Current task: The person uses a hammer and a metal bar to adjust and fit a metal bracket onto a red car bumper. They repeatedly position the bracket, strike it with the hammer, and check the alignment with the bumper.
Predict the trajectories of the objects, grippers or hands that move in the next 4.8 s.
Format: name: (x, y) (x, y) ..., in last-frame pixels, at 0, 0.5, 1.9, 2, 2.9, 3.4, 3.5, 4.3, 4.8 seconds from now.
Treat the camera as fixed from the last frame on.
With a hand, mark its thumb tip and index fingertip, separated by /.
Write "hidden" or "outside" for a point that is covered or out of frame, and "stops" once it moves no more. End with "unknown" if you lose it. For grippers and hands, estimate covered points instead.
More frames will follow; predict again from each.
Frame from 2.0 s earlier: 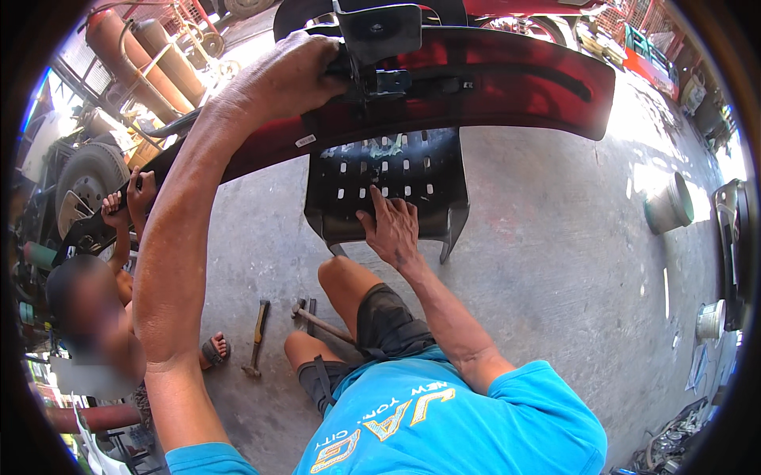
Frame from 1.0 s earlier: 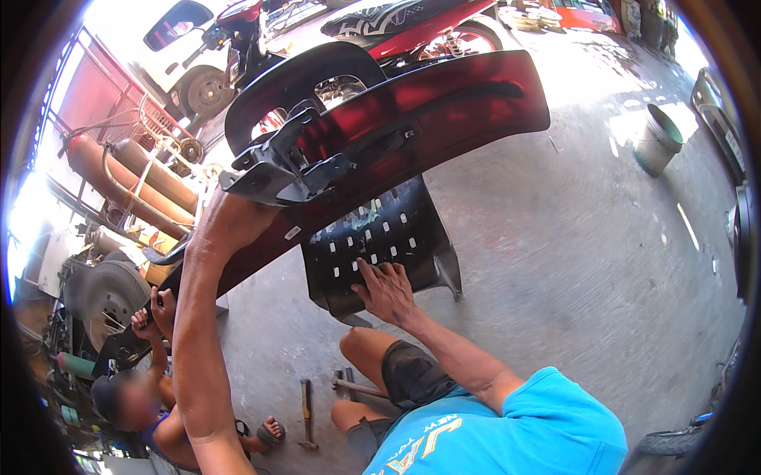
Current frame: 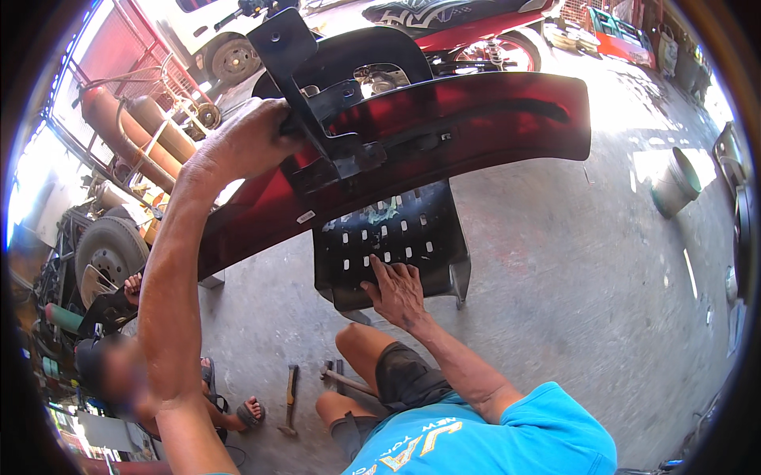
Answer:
black metal bracket with curved bar: (315, 113) (315, 111) (318, 105) (317, 105) (252, 270) (240, 344) (237, 350) (205, 398) (191, 403)
left hand: (298, 134)/(292, 128) (302, 129)/(297, 118) (297, 124)/(293, 110) (291, 120)/(293, 113) (249, 295)/(241, 280) (255, 352)/(251, 355) (251, 353)/(250, 358) (212, 401)/(217, 400) (240, 407)/(228, 392)
right hand: (366, 286)/(377, 255) (367, 286)/(375, 254) (368, 288)/(376, 256) (366, 288)/(376, 256) (371, 286)/(376, 258) (293, 331)/(286, 324) (286, 328)/(280, 326) (223, 359)/(215, 359) (212, 379)/(179, 382)

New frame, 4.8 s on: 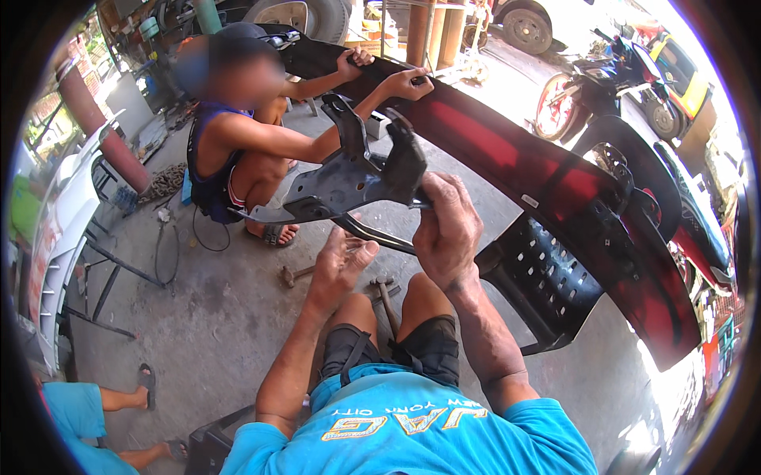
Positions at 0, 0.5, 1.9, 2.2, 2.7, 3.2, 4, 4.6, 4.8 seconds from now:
black metal bracket with curved bar: (345, 188) (320, 179) (297, 155) (314, 137) (355, 107) (364, 111) (352, 124) (386, 120) (370, 125)
left hand: (373, 243)/(363, 218) (369, 237)/(375, 231) (279, 182)/(272, 162) (273, 169)/(274, 143) (295, 117)/(288, 85) (301, 119)/(297, 96) (299, 128)/(297, 103) (319, 138)/(321, 119) (311, 147)/(307, 132)
right hand: (426, 208)/(415, 174) (373, 209)/(351, 169) (269, 285)/(291, 165) (270, 292)/(307, 148) (314, 283)/(329, 183) (397, 214)/(430, 194) (424, 182)/(459, 147) (376, 169)/(432, 87) (365, 167)/(403, 77)

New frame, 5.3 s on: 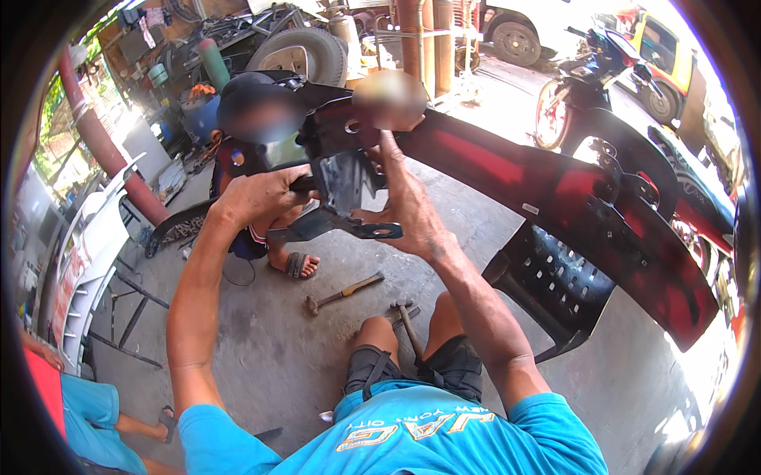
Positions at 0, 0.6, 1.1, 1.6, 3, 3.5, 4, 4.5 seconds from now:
black metal bracket with curved bar: (342, 178) (326, 208) (349, 208) (348, 212) (347, 224) (352, 223) (360, 220) (376, 221)
left hand: (306, 194)/(299, 188) (288, 222)/(292, 217) (307, 222)/(307, 205) (309, 221)/(306, 208) (306, 231)/(301, 225) (310, 228)/(304, 223) (316, 231)/(312, 222) (328, 229)/(328, 218)
right hand: (349, 219)/(380, 120) (351, 241)/(379, 160) (360, 243)/(389, 152) (362, 243)/(383, 154) (359, 254)/(377, 168) (363, 251)/(382, 167) (370, 251)/(388, 172) (381, 248)/(401, 176)

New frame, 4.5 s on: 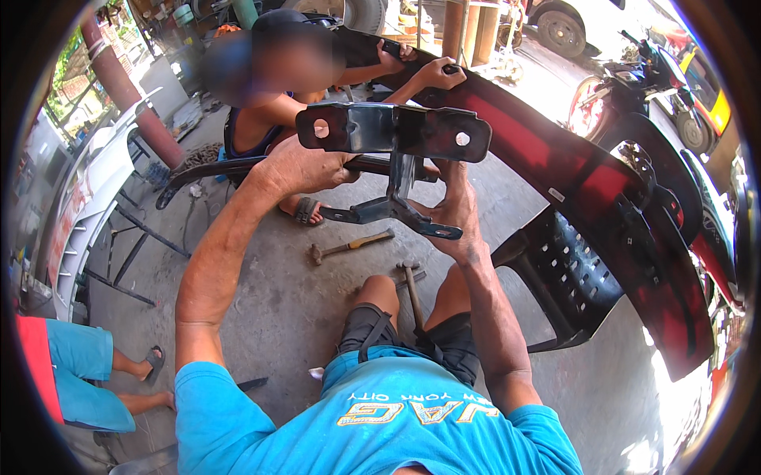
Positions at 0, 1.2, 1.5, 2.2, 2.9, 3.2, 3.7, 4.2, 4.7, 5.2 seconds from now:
black metal bracket with curved bar: (402, 172) (486, 218) (526, 237) (428, 241) (381, 273) (374, 286) (389, 292) (443, 279) (461, 283) (462, 292)
long red and black car bumper: (565, 164) (565, 164) (565, 164) (565, 164) (552, 175) (549, 189) (543, 195) (539, 186) (533, 177) (540, 180)
left hand: (348, 174)/(349, 163) (444, 199)/(454, 186) (477, 212)/(477, 201) (405, 248)/(409, 239) (359, 291)/(366, 283) (354, 301)/(359, 295) (374, 305)/(378, 298) (416, 271)/(425, 259) (434, 256)/(431, 249) (441, 259)/(437, 253)
right hand: (404, 202)/(438, 129) (477, 241)/(539, 198) (503, 256)/(552, 220) (600, 253)/(611, 239) (657, 260)/(666, 257) (644, 300)/(650, 296) (637, 315)/(644, 306) stops

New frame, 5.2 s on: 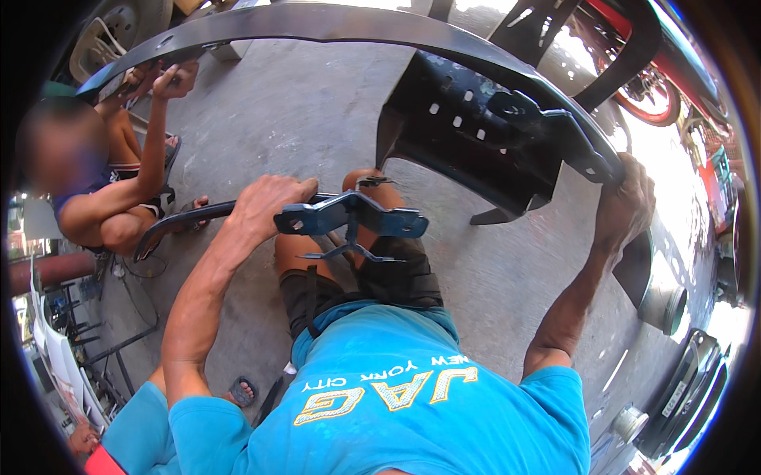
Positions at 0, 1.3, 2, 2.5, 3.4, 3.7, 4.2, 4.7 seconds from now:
black metal bracket with curved bar: (353, 222) (360, 208) (365, 211) (397, 218) (429, 222) (440, 249) (456, 245) (470, 233)
long red and black car bumper: (392, 27) (384, 30) (383, 30) (394, 35) (398, 32) (395, 27) (410, 33) (418, 36)
left hand: (305, 204)/(298, 198) (302, 207)/(308, 194) (310, 205)/(317, 191) (343, 229)/(346, 219) (382, 254)/(381, 249) (390, 281)/(384, 261) (399, 235)/(393, 218) (406, 218)/(408, 202)

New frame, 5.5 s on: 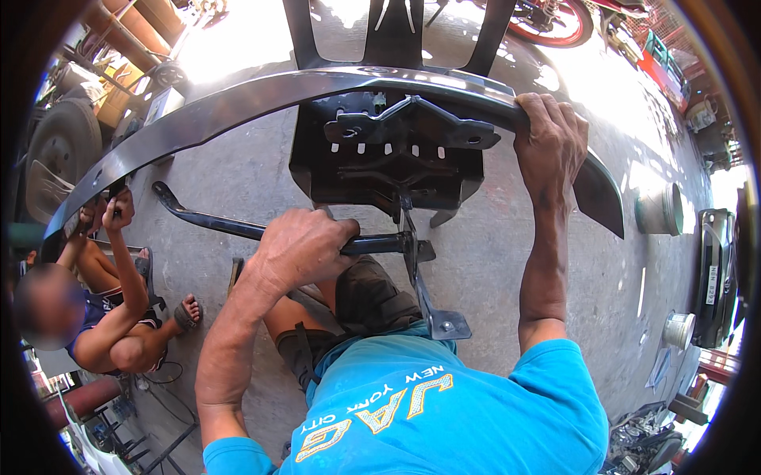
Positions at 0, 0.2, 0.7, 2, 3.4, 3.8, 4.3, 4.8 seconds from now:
black metal bracket with curved bar: (409, 243) (407, 242) (403, 245) (404, 237) (418, 239) (360, 276) (99, 317) (112, 397)
long red and black car bumper: (291, 89) (290, 88) (297, 87) (295, 80) (272, 93) (274, 92) (266, 102) (246, 120)
left hand: (338, 253)/(339, 238) (333, 253)/(339, 236) (339, 253)/(334, 238) (336, 248)/(334, 232) (347, 257)/(347, 244) (312, 295)/(300, 287) (126, 364)/(143, 362) (131, 401)/(144, 389)
right hand: (518, 110)/(520, 101) (518, 109)/(520, 101) (514, 111)/(518, 97) (514, 100)/(516, 86) (526, 109)/(523, 94) (526, 110)/(521, 92) (528, 127)/(515, 102) (507, 166)/(506, 123)

